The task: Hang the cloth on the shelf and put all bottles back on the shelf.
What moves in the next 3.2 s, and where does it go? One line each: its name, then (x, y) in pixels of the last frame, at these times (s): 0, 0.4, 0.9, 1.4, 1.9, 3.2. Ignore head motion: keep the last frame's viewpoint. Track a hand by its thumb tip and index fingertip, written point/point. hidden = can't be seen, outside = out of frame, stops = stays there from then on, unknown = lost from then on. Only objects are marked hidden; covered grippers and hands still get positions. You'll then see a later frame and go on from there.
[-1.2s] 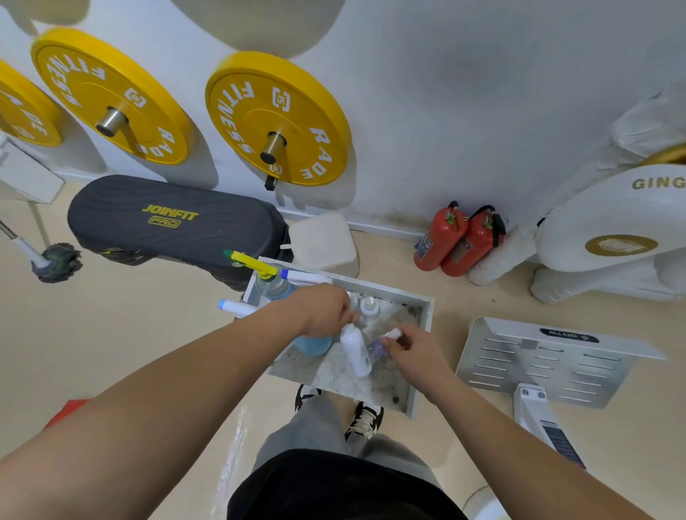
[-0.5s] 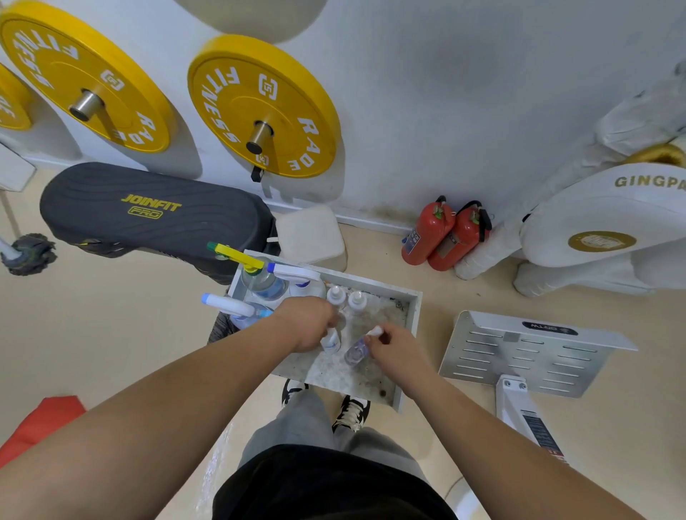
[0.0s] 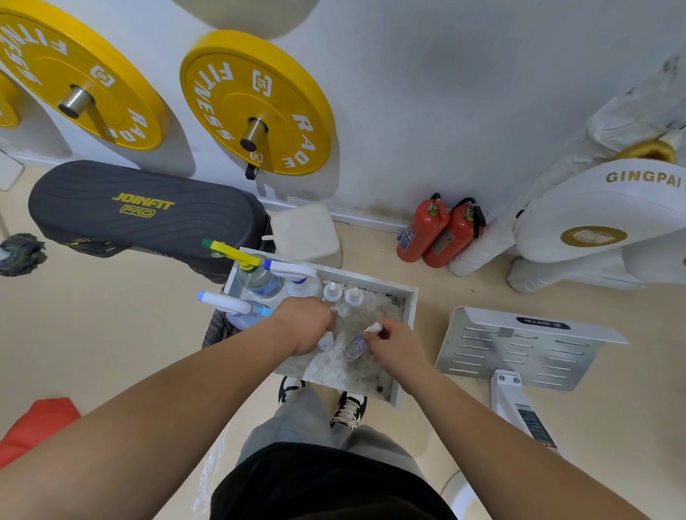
small clear spray bottle with purple label: (361, 342) (364, 339) (366, 335) (363, 324) (356, 320) (338, 341)
left hand: (312, 330)/(326, 329) (313, 330)/(327, 324) (314, 331)/(324, 327) (352, 347)/(346, 322) (340, 321)/(354, 301) (266, 323)/(280, 314)
right hand: (367, 333)/(370, 342) (374, 330)/(374, 339) (377, 326)/(378, 333) (371, 311)/(375, 325) (371, 302)/(371, 303) (339, 342)/(339, 336)

